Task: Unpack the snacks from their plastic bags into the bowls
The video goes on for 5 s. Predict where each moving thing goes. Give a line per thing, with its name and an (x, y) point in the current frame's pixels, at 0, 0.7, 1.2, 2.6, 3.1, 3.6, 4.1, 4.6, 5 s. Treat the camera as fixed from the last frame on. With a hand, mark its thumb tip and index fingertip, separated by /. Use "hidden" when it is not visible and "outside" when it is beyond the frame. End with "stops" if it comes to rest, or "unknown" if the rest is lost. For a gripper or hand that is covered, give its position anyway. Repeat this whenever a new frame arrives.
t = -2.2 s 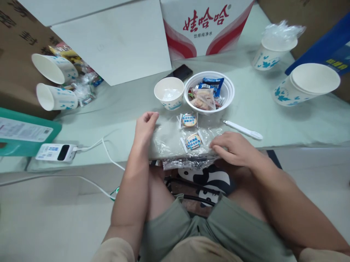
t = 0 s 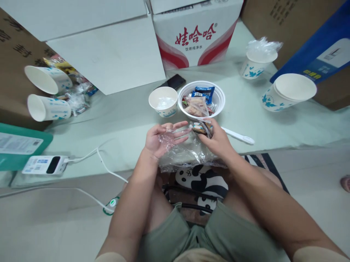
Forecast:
clear plastic wrap: (183, 149) (192, 155) (171, 177) (196, 142) (208, 144) (200, 142) (198, 139) (191, 139) (188, 136)
left hand: (167, 132)/(167, 134) (158, 126)/(156, 128) (149, 126)/(146, 138) (174, 133)/(170, 137) (167, 129)/(169, 135) (173, 130)/(169, 134) (172, 133)/(163, 131) (166, 126)/(161, 126) (165, 134)/(162, 131)
right hand: (198, 136)/(198, 122) (219, 94)/(230, 80) (200, 140)/(204, 128) (213, 138)/(214, 141) (224, 123)/(229, 125) (224, 124)/(228, 127) (219, 131)/(223, 127) (216, 132)/(218, 131) (221, 130)/(218, 122)

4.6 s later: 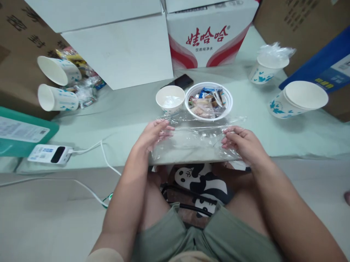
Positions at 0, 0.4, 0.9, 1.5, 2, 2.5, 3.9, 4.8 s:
clear plastic wrap: (196, 138) (194, 136) (187, 133) (192, 132) (187, 146) (192, 153) (196, 151) (195, 153)
left hand: (172, 124)/(167, 124) (171, 132)/(168, 128) (162, 135)/(159, 136) (157, 125)/(156, 127) (165, 131)/(153, 128) (158, 126)/(160, 117) (188, 144)/(202, 140) (193, 143)/(199, 132)
right hand: (222, 134)/(224, 133) (227, 132)/(224, 124) (218, 134)/(220, 132) (230, 132)/(228, 134) (219, 139)/(227, 148) (187, 145)/(190, 146) (207, 134)/(207, 125) (209, 131)/(209, 123)

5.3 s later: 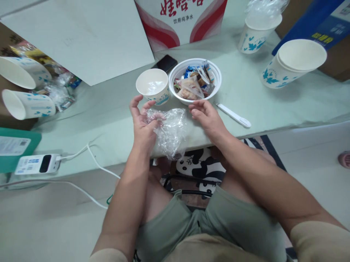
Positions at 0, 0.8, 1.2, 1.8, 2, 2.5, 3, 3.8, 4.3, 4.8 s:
clear plastic wrap: (171, 130) (180, 129) (184, 133) (176, 124) (179, 129) (146, 64) (155, 88) hidden hidden hidden
clear plastic wrap: (61, 97) (61, 97) (61, 97) (61, 97) (61, 97) (61, 97) (61, 97) (61, 97) (61, 97) (78, 104)
left hand: (164, 115)/(143, 95) (166, 113)/(168, 111) (176, 128)/(174, 121) (168, 122)/(168, 113) (185, 131)/(184, 120) (146, 78)/(143, 72) (153, 65)/(157, 63) (130, 130)/(115, 145) (65, 148)/(55, 175) (38, 154)/(32, 182)
right hand: (188, 110)/(192, 105) (191, 117)/(198, 115) (188, 125)/(189, 121) (184, 132)/(188, 129) (183, 132)/(182, 129) (189, 130)/(184, 129) (196, 116)/(192, 117) (174, 141)/(169, 144) (62, 111)/(66, 111) (80, 113)/(76, 104)

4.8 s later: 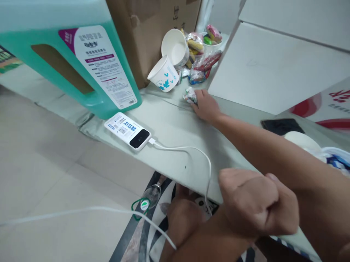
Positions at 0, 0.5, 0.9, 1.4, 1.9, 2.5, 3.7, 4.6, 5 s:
clear plastic wrap: (190, 96) (302, 214) (338, 220) (319, 211) (331, 212) (312, 204) (339, 204) (315, 196) (312, 194)
green-edged biscuit packet: (190, 97) (302, 208) (343, 220) (328, 207) (337, 213) (319, 207) outside (326, 201) (322, 199)
left hand: (268, 176)/(256, 215) (310, 188)/(295, 207) outside/(319, 201) (312, 211)/(328, 201) (343, 237)/(336, 219) (322, 214)/(314, 188) outside/(336, 190) (329, 206)/(321, 185) (312, 199)/(314, 193)
right hand: (192, 106)/(192, 96) (303, 216)/(292, 202) (333, 230)/(334, 213) outside (346, 223)/(336, 221) outside outside outside outside/(345, 221)

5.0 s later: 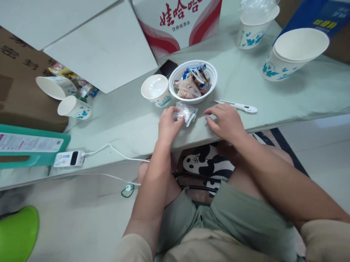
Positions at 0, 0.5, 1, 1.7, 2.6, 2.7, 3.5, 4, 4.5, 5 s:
clear plastic wrap: (186, 114) (189, 113) (187, 116) (181, 118) (179, 120) (181, 123) (177, 132) (173, 130) (168, 129) (173, 128)
green-edged biscuit packet: (186, 114) (189, 113) (188, 116) (181, 121) (180, 119) (182, 121) (188, 123) (184, 120) (193, 122) (195, 117)
left hand: (181, 118)/(179, 114) (184, 116)/(182, 114) (178, 110)/(177, 116) (155, 127)/(156, 130) (154, 124)/(156, 125) (158, 134)/(161, 136) (169, 131)/(161, 136) (170, 116)/(169, 119) (164, 115)/(165, 120) (159, 113)/(161, 119)
right hand: (206, 118)/(203, 116) (194, 126)/(191, 128) (191, 121)/(190, 112) (207, 111)/(206, 112) (207, 110)/(202, 111) (210, 112)/(202, 112) (195, 139)/(198, 143) (191, 132)/(179, 138) (190, 130)/(186, 109) (183, 123)/(188, 109)

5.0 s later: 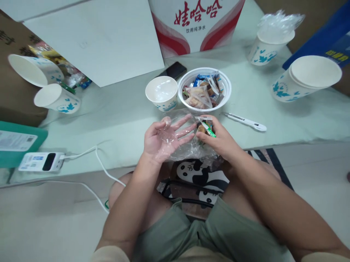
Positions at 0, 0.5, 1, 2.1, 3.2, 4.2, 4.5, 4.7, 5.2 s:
clear plastic wrap: (185, 142) (184, 142) (174, 141) (169, 142) (167, 137) (171, 151) (176, 144) (172, 137) (177, 136)
green-edged biscuit packet: (206, 129) (221, 120) (200, 52) (197, 80) stops
left hand: (171, 123)/(171, 129) (152, 123)/(151, 124) (153, 126)/(153, 130) (146, 123)/(145, 126) (137, 129)/(132, 124) unknown
right hand: (194, 135)/(198, 119) (225, 119)/(226, 106) (209, 45)/(208, 13) (191, 132)/(189, 119) (202, 151)/(212, 159) (205, 126)/(203, 130) (216, 127)/(214, 118) (195, 177)/(185, 141) (204, 136)/(205, 147)

